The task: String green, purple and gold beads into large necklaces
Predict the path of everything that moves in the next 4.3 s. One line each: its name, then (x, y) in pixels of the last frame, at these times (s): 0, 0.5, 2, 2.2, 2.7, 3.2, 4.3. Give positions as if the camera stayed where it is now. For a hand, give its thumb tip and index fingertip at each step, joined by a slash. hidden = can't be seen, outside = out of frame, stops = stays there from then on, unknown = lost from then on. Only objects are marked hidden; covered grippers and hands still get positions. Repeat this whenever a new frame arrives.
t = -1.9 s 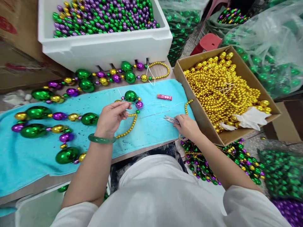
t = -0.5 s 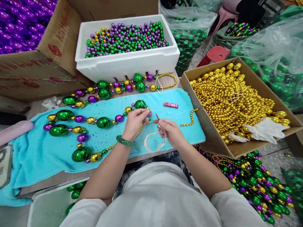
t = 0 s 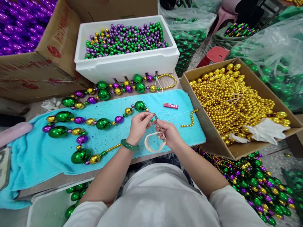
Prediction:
green, purple and gold bead necklace: (90, 122) (90, 122) (89, 122) (90, 121) (89, 121) (86, 123) (79, 126)
small thread snips with cord loop: (159, 124) (158, 123) (158, 122) (159, 122) (160, 122) (175, 125) (176, 131)
left hand: (155, 115)/(155, 115) (155, 115)/(154, 116) (154, 115)/(153, 118) (154, 116)/(154, 118) (152, 117)/(155, 119) (146, 114)/(146, 116) (126, 110)/(128, 112)
right hand: (156, 119)/(154, 124) (155, 120)/(154, 124) (157, 118)/(155, 123) (157, 118)/(155, 124) (157, 117)/(155, 122) (170, 120)/(167, 118) (156, 104)/(153, 105)

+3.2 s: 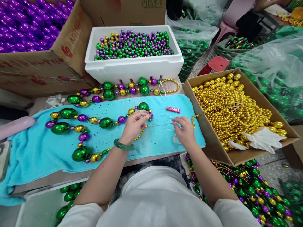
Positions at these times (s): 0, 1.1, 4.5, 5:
green, purple and gold bead necklace: (93, 120) (85, 124) (70, 126) (102, 116)
left hand: (150, 116)/(150, 118) (132, 111)/(133, 113) unknown
right hand: (172, 123)/(169, 121) (159, 107)/(157, 107) (140, 118)/(147, 119) (130, 129)/(137, 130)

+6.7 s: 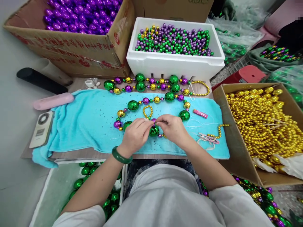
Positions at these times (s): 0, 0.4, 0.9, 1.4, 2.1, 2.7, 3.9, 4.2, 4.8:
left hand: (151, 126)/(155, 123) (151, 126)/(157, 121) (153, 117)/(151, 119) (150, 114)/(148, 118) (150, 125)/(156, 123) (153, 123)/(152, 126) (152, 120)/(153, 124) (152, 119)/(154, 120) (156, 119)/(157, 121)
right hand: (157, 123)/(154, 124) (155, 122)/(156, 123) (157, 123)/(150, 122) (151, 124)/(147, 120) (154, 125)/(154, 127) (158, 120)/(156, 121) (154, 119)/(151, 117) (152, 124)/(155, 123) (154, 124)/(156, 121)

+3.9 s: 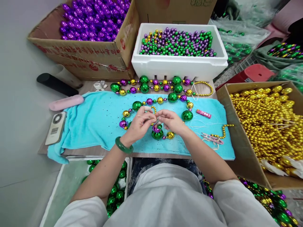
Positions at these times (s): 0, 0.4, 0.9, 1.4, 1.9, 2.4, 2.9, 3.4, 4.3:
green, purple and gold bead necklace: (150, 102) (150, 102) (150, 102) (150, 102) (150, 102) (151, 114) stops
left hand: (155, 119)/(157, 123) (156, 118)/(158, 120) (159, 119)/(161, 120) (160, 120)/(160, 121) (157, 125)/(154, 128) (155, 127)/(153, 130) (158, 129)/(156, 132) (158, 128)/(155, 133) (160, 130)/(156, 135)
right hand: (158, 119)/(155, 117) (156, 123)/(158, 122) (158, 123)/(159, 120) (160, 124)/(162, 124) (178, 131)/(179, 130) (167, 121)/(170, 122) (161, 126)/(165, 123) (161, 123)/(166, 121) (162, 124)/(168, 121)

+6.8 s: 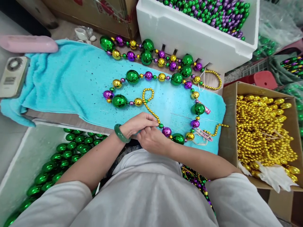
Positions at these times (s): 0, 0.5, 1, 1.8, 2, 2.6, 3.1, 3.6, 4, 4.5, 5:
green, purple and gold bead necklace: (148, 96) (148, 95) (149, 93) (146, 91) stops
left hand: (159, 125)/(156, 126) (158, 122)/(156, 124) (158, 119)/(157, 122) (152, 117)/(154, 121) (152, 118)/(154, 121) (148, 114)/(150, 114) (154, 111)/(151, 96) (157, 112)/(156, 97) (152, 111)/(154, 112) (154, 112)/(156, 112) (153, 115)/(154, 114)
right hand: (142, 137)/(142, 136) (164, 115)/(162, 116) (156, 129)/(154, 126) (162, 105)/(167, 108) (161, 106)/(167, 107) (158, 107)/(160, 107) (160, 109)/(161, 110) (157, 110)/(157, 110) (160, 109)/(161, 110) (156, 111)/(155, 112) (159, 113)/(155, 115)

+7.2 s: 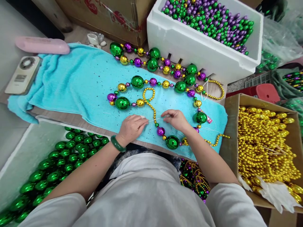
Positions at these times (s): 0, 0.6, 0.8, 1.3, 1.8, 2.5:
left hand: (147, 123)/(148, 122) (132, 127)/(132, 131) (133, 126)/(132, 131) (148, 113)/(146, 116) (154, 116)/(151, 118) (161, 116)/(159, 119)
right hand: (164, 120)/(161, 117) (177, 120)/(169, 118) (176, 119)/(169, 116) (167, 110)/(170, 113) (163, 113)/(166, 115) (158, 112)/(157, 113)

